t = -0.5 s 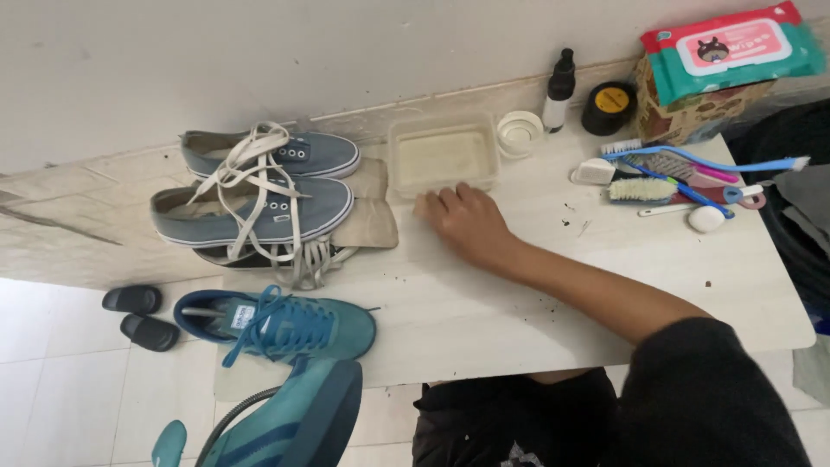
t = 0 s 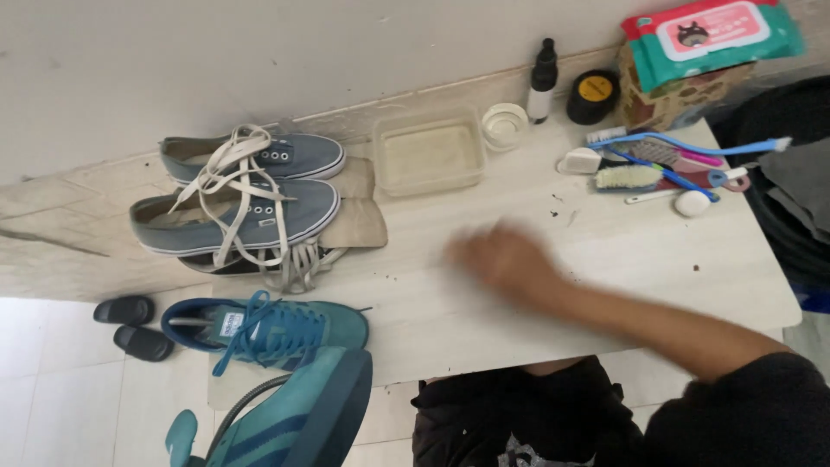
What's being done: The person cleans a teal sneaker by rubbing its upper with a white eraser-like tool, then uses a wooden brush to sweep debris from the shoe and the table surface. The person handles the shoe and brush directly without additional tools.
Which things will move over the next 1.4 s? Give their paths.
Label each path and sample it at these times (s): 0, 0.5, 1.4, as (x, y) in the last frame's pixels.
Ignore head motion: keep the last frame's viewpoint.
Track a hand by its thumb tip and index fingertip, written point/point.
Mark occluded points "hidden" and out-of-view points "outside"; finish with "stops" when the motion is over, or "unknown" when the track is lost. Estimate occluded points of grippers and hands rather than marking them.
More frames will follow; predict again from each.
teal sneaker with blue stripes: hidden (339, 369) (545, 312)
wooden brush: (444, 271) (487, 348) (647, 274)
right hand: (472, 271)/(467, 255) (497, 369)/(491, 341) (653, 291)/(659, 254)

